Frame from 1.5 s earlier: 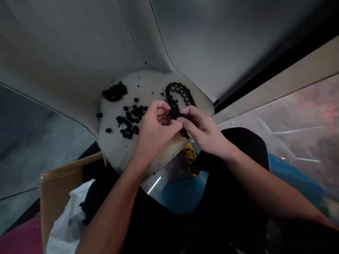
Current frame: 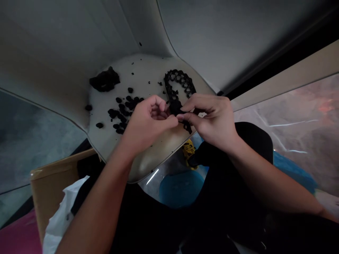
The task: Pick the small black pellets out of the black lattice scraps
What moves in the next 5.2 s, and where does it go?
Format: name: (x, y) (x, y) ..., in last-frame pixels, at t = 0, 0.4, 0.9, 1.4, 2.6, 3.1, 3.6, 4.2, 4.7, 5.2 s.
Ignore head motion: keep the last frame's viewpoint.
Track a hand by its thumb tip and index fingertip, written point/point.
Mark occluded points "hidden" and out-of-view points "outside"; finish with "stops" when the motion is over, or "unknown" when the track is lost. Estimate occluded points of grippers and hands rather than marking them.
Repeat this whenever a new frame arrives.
black lattice scrap: (178, 111) (181, 108) (181, 104) (178, 112) (187, 112) (188, 106) (187, 112) (190, 108) (192, 107) (182, 111)
small black pellet: hidden hidden hidden hidden hidden hidden hidden hidden (172, 112) (66, 77)
left hand: (176, 120)/(163, 115) (181, 114)/(166, 112) (173, 119)/(167, 105) (171, 113)/(183, 105) (191, 123)/(166, 117) (174, 114)/(186, 107) (173, 118)/(181, 121) (191, 111)/(185, 106) (192, 105)/(175, 113) (107, 81)/(98, 89)
right hand: (176, 114)/(181, 120) (175, 104)/(183, 111) (181, 98)/(185, 104) (177, 104)/(178, 107) (190, 108)/(188, 107) (192, 96)/(183, 103) (183, 106)/(187, 118) (182, 111)/(175, 97) (180, 109)/(182, 124) unknown

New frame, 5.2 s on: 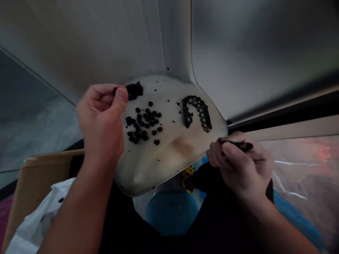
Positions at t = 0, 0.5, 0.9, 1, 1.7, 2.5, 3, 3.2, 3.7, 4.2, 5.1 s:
black lattice scrap: (203, 138) (194, 137) (192, 133) (193, 133) (194, 129) (203, 130) (200, 122) (201, 124) (202, 126) (195, 134) (205, 128)
small black pellet: (116, 92) (148, 118) hidden hidden hidden hidden hidden hidden hidden hidden hidden
left hand: (145, 100)/(135, 104) (152, 125)/(155, 118) (200, 131)/(188, 135) (200, 128)/(186, 134) (194, 120)/(191, 129) (208, 134)/(195, 133) (210, 129)/(188, 133) (213, 133)/(189, 131) (205, 134)/(197, 129) (195, 132)/(183, 133) (194, 130)/(194, 131)

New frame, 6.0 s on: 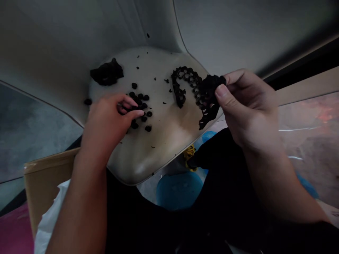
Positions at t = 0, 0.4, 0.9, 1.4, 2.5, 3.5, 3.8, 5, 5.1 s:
black lattice scrap: (210, 97) (201, 95) (190, 102) (190, 102) (196, 98) (203, 115) (190, 118) (199, 133) (199, 136)
left hand: (141, 112)/(137, 108) (153, 108)/(162, 104) (202, 98)/(186, 110) (213, 106)/(196, 109) (194, 88)/(188, 96) (218, 126)/(195, 120) (213, 120)/(186, 114) (215, 118)/(178, 119) (219, 119)/(179, 120)
right hand: (214, 86)/(218, 93) (204, 93)/(206, 94) (193, 102)/(196, 100) (188, 105)/(196, 111) (206, 91)/(200, 104) (200, 93)/(206, 108) (189, 126)/(180, 104) (193, 141)/(199, 133) (195, 138)/(200, 132)

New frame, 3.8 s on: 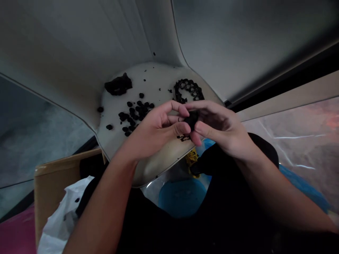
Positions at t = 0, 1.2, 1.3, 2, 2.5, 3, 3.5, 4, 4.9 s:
black lattice scrap: (190, 123) (198, 135) (198, 138) (212, 131) (193, 118) (186, 127) (185, 141) (173, 120) (169, 125)
small black pellet: hidden hidden hidden hidden hidden (206, 116) (219, 108) (204, 114) (194, 116)
left hand: (208, 124)/(187, 119) (211, 122)/(180, 124) (214, 123)/(180, 125) (240, 109)/(202, 103) (216, 119)/(200, 112) (202, 121)/(198, 134) (203, 143)/(200, 158) (188, 113)/(194, 117) (194, 117)/(192, 115)
right hand: (190, 129)/(182, 111) (193, 141)/(198, 135) (195, 139)/(199, 134) (226, 121)/(221, 118) (199, 113)/(205, 99) (198, 122)/(206, 113) (218, 106)/(230, 107) (205, 118)/(205, 106) (191, 125)/(198, 111)

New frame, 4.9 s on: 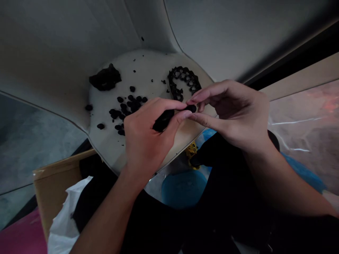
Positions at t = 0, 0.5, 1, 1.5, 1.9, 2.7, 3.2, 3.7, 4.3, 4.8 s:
black lattice scrap: (163, 121) (177, 118) (180, 124) (157, 112) (130, 96) (162, 87) (156, 102) (147, 105) (135, 110) (144, 109)
small black pellet: (191, 109) (197, 115) (201, 119) (168, 135) (164, 147) (172, 127) (186, 92) (170, 91) (154, 108) (178, 82)
left hand: (190, 110)/(188, 108) (186, 116)/(190, 125) (197, 119)/(199, 134) (175, 100)/(173, 108) (152, 84)/(141, 92) (178, 79)/(183, 80) (190, 95)/(190, 93) (171, 89)/(173, 96) (163, 97)/(164, 110) (171, 90)/(170, 109)
right hand: (188, 120)/(194, 103) (191, 122)/(196, 113) (195, 121)/(199, 110) (197, 109)/(198, 93) (158, 161)/(154, 154) (179, 102)/(186, 100) (173, 101)/(192, 81) (162, 102)/(171, 91) (152, 115)/(162, 110) (181, 79)/(178, 81)

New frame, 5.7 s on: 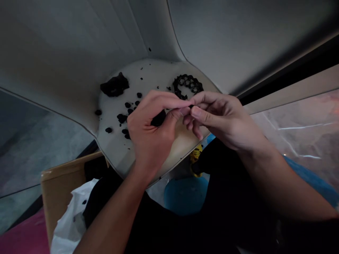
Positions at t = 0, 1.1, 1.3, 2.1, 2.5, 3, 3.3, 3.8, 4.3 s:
black lattice scrap: (158, 119) (155, 87) (99, 79) (156, 94) (169, 98) (182, 102) (189, 103) (194, 101) (189, 105)
small black pellet: (192, 108) (199, 95) (169, 107) hidden hidden hidden hidden hidden hidden
left hand: (189, 101)/(200, 110) (177, 93)/(158, 65) (113, 72)/(81, 48) (158, 84)/(154, 91) (183, 87)/(180, 91) (196, 101)/(189, 98) (197, 102)/(182, 102) (217, 103)/(196, 111) (211, 107)/(190, 113)
right hand: (186, 113)/(187, 114) (192, 101)/(200, 95) (173, 107)/(169, 104) (151, 101)/(165, 91) (172, 105)/(181, 97) (192, 103)/(188, 101) (201, 90)/(189, 91) (197, 99)/(191, 86) (194, 112)/(197, 113)

